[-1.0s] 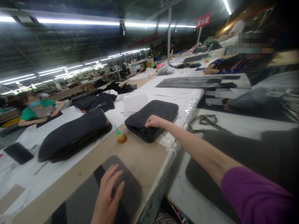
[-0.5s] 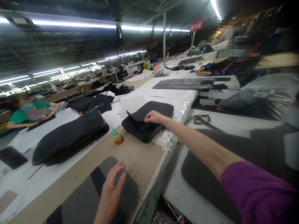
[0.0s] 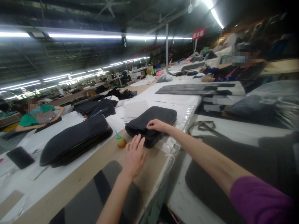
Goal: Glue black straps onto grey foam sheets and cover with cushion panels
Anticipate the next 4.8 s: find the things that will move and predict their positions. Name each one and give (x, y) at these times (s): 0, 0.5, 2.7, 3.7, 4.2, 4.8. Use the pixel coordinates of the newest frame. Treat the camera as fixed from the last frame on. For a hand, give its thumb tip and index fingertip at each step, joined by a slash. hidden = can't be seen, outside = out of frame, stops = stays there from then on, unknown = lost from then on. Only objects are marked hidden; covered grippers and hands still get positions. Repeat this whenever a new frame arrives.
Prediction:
black fabric cover panel: (152, 119) (156, 104) outside outside outside outside
left hand: (145, 151)/(145, 138) (149, 146)/(148, 139) outside/(95, 206) outside outside outside
right hand: (148, 129)/(148, 129) (159, 106)/(158, 108) (197, 196)/(187, 200) (110, 177)/(112, 172) (119, 187)/(117, 172) (119, 188)/(118, 174)

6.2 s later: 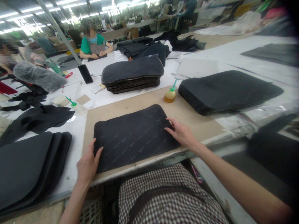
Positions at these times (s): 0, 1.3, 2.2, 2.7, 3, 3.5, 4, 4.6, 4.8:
black fabric cover panel: (133, 136) (137, 137) (141, 135) (133, 138) (133, 139) (139, 136) (139, 136) (135, 138) (135, 140)
left hand: (101, 148)/(95, 140) (96, 150)/(93, 142) (139, 141)/(134, 126) (132, 140)/(131, 128) (134, 139)/(133, 127) (134, 141)/(131, 128) (129, 139)/(126, 127) (115, 133)/(111, 123) (117, 133)/(113, 123)
right hand: (167, 128)/(166, 119) (165, 132)/(164, 128) (166, 131)/(163, 127) (171, 124)/(169, 120) (171, 124)/(169, 121) (168, 125)/(168, 122) (167, 125)/(168, 121) (151, 121)/(150, 111) (149, 121)/(148, 111)

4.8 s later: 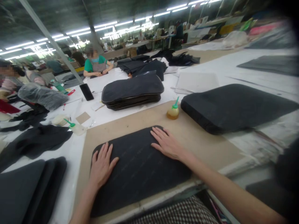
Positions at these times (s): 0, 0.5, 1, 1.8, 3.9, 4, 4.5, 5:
black fabric cover panel: (138, 167) (136, 165) (138, 175) (139, 169) (130, 124) stops
plain dark foam sheet: (16, 192) (16, 192) (16, 192) (16, 192) outside outside outside (124, 186)
left hand: (116, 157)/(112, 145) (108, 159)/(102, 148) (126, 184)/(121, 167) (111, 208)/(114, 194) (21, 196)/(19, 198) (15, 197)/(16, 200) (32, 192)/(39, 181) unknown
right hand: (152, 143)/(150, 131) (161, 143)/(160, 131) (158, 174)/(157, 155) (181, 184)/(171, 176) unknown

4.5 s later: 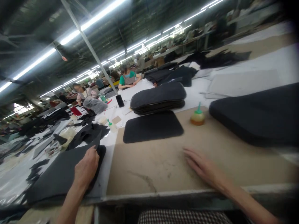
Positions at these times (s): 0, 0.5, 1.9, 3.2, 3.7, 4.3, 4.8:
plain dark foam sheet: (63, 174) (144, 169) (164, 171) (174, 152) stops
right hand: (187, 160)/(182, 152) (193, 158)/(184, 151) (203, 164)/(206, 157) (180, 129)/(180, 125) (178, 118)/(177, 115) (179, 103)/(178, 104) (178, 104)/(178, 104)

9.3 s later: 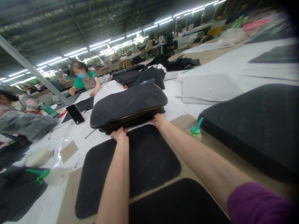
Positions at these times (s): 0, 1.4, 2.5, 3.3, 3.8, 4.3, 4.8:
black fabric cover panel: (132, 165) (132, 165) (125, 154) (124, 167) stops
plain dark foam sheet: (175, 204) (175, 204) (175, 204) outside (151, 219) stops
amber glue bottle with green nozzle: (195, 133) (195, 133) (195, 133) (195, 133) (195, 133) (196, 136) (270, 205)
left hand: (118, 124)/(117, 125) (118, 115)/(119, 116) (104, 195)/(105, 183) outside outside outside outside
right hand: (154, 110)/(153, 111) (148, 102)/(148, 103) (167, 157)/(161, 154) outside (198, 163)/(206, 141) (197, 146)/(198, 131) outside/(253, 180)

